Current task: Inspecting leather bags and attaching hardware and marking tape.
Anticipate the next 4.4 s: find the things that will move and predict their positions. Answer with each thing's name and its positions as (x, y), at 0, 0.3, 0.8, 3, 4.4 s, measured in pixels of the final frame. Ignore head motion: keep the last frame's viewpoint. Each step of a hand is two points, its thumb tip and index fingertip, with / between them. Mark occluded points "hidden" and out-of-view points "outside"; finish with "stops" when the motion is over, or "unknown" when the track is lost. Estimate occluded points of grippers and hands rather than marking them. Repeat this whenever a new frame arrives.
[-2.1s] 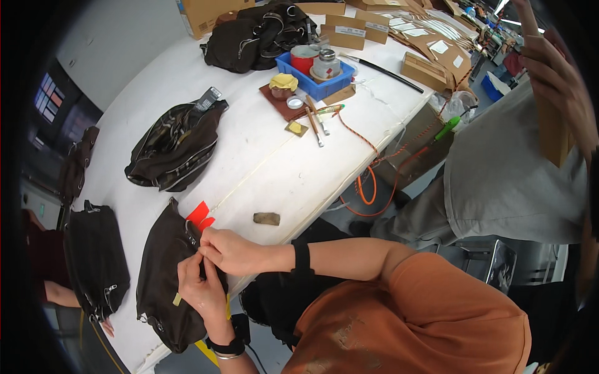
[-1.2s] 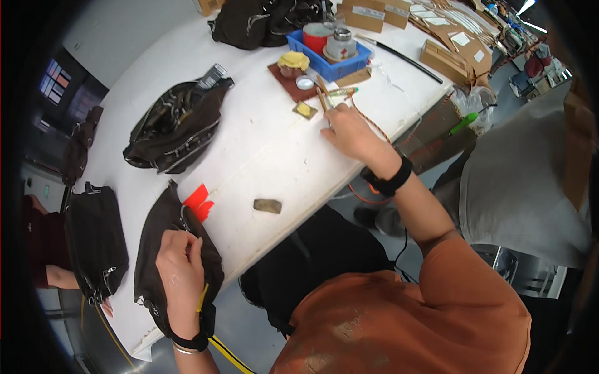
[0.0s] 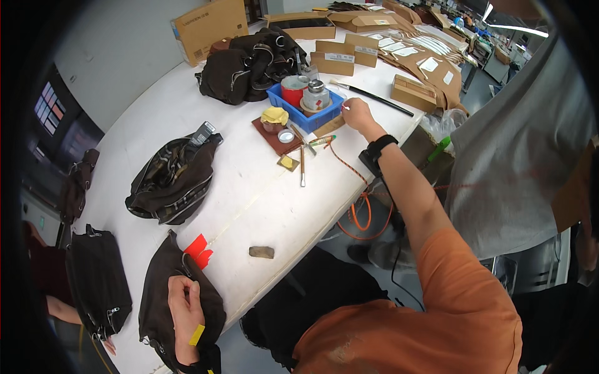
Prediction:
red-handled thread snips: hidden hidden (354, 123) (228, 279) (282, 202)
left hand: (193, 285)/(191, 290) (194, 285)/(192, 290) (194, 284)/(194, 287) (199, 280)/(197, 281) (199, 301)/(195, 297)
right hand: (341, 112)/(343, 106) (343, 116)/(347, 110) (347, 109)/(344, 110) (227, 286)/(227, 276) (277, 200)/(283, 172)

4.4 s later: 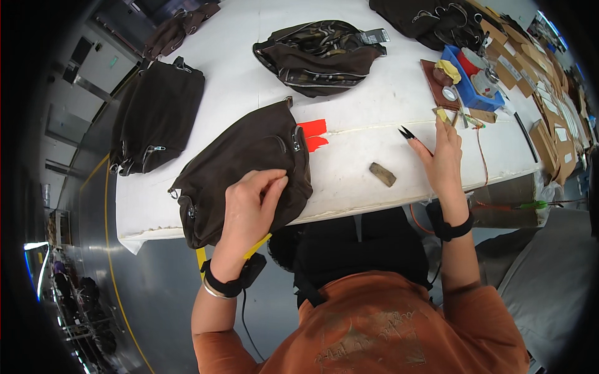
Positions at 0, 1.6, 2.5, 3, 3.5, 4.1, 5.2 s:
dark brown zip bag with yellow tape patch: (243, 174) (249, 181) (246, 188) (256, 187) (267, 188) (268, 191) (146, 116)
left hand: (285, 182)/(282, 176) (231, 171)/(224, 174) (206, 211)/(186, 200) (187, 229)/(171, 213) (198, 224)/(195, 207) (196, 194)/(219, 196) (114, 144)/(108, 148)
right hand: (416, 139)/(436, 121) (327, 176)/(319, 139) (314, 145)/(316, 128) (334, 143)/(326, 121) (345, 146)/(341, 131) (352, 148)/(344, 134) (344, 162)/(342, 135)

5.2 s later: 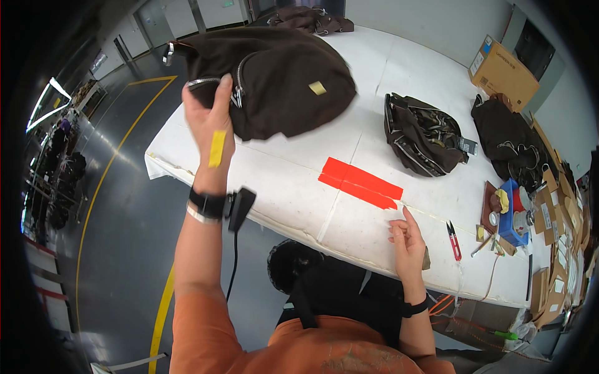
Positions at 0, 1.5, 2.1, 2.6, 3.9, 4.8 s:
dark brown zip bag with yellow tape patch: (271, 82) (287, 90) (273, 87) (264, 86) (294, 135) (299, 160)
left hand: (231, 81)/(218, 78) (388, 137)/(365, 139) (260, 121)/(235, 113) (271, 127)/(247, 117) (293, 167)/(271, 136) (296, 173)/(298, 168)
right hand: (395, 229)/(404, 208) (434, 231)/(435, 221) (413, 200)/(406, 183) (284, 105)/(276, 97) (290, 110)/(294, 111) (322, 124)/(327, 128)

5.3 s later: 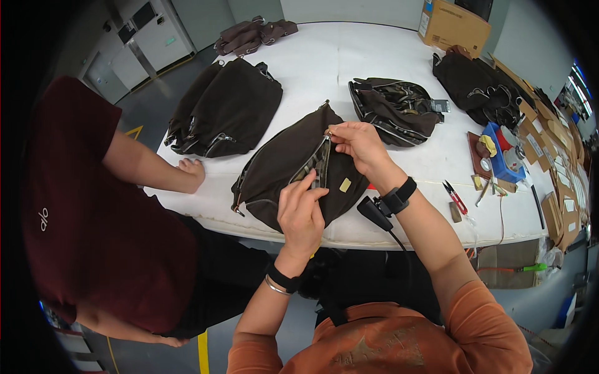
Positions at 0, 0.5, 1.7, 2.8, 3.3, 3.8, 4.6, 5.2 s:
dark brown zip bag with yellow tape patch: (299, 170) (303, 172) (312, 172) (322, 175) (339, 170) (359, 148) (358, 141) (345, 148)
left hand: (313, 195)/(322, 188) (332, 187)/(334, 171) (335, 190)/(335, 174) (299, 158)/(308, 129) (293, 154)/(300, 153) (282, 121)/(289, 128) (270, 148)/(265, 164) (266, 180)/(269, 183)
right hand: (331, 126)/(329, 131) (325, 149)/(328, 138) (339, 157)/(331, 141) (324, 141)/(314, 137) (330, 117)/(328, 116) (306, 111)/(310, 106) (347, 96)/(347, 92) (339, 104)/(339, 102)

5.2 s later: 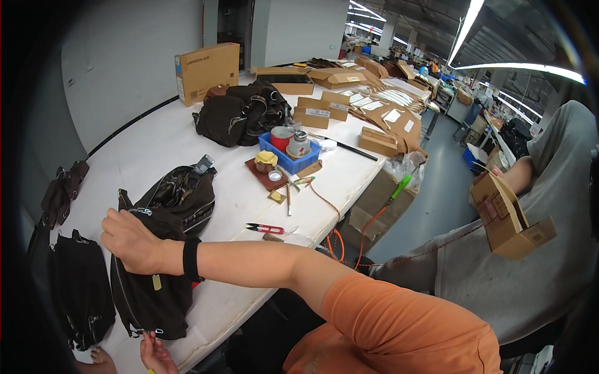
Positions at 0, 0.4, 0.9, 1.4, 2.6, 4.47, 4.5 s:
dark brown zip bag with yellow tape patch: (152, 276) (151, 285) (142, 285) (142, 283) (148, 298) (150, 314) (150, 314)
left hand: (141, 333)/(145, 333) (159, 340)/(164, 335) (161, 343)/(165, 327) (159, 349)/(156, 335) (172, 358)/(174, 366) (180, 292)/(165, 278) (181, 292)/(165, 277)
right hand: (122, 248)/(119, 249) (119, 261)/(115, 259) (100, 264)/(99, 261) (112, 249)/(111, 252) (146, 216)/(140, 204) (216, 245)/(215, 230) (227, 236)/(227, 224)

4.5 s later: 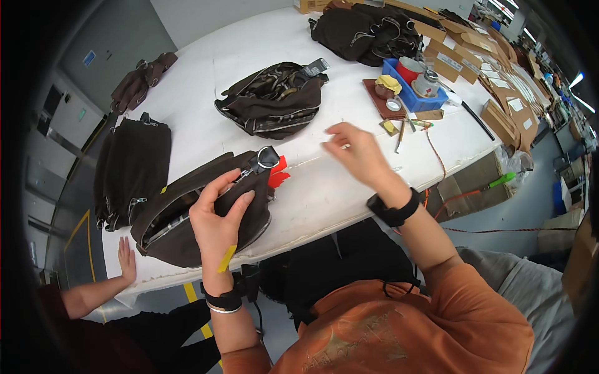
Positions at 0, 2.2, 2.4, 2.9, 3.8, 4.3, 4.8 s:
dark brown zip bag with yellow tape patch: (201, 210) (205, 215) (206, 215) (207, 212) (213, 211) stops
red-handled thread snips: (380, 160) hidden hidden hidden (296, 180) (297, 181) (305, 183)
left hand: (248, 194)/(235, 173) (258, 189)/(250, 183) (260, 187)/(247, 179) (266, 183)/(256, 177) (275, 184)/(265, 179) stops
right hand: (324, 149)/(328, 135) (281, 187)/(264, 177) (280, 188)/(265, 178) (284, 185)/(270, 171) (291, 185)/(289, 173) (291, 185)/(289, 175) (296, 187)/(293, 175)

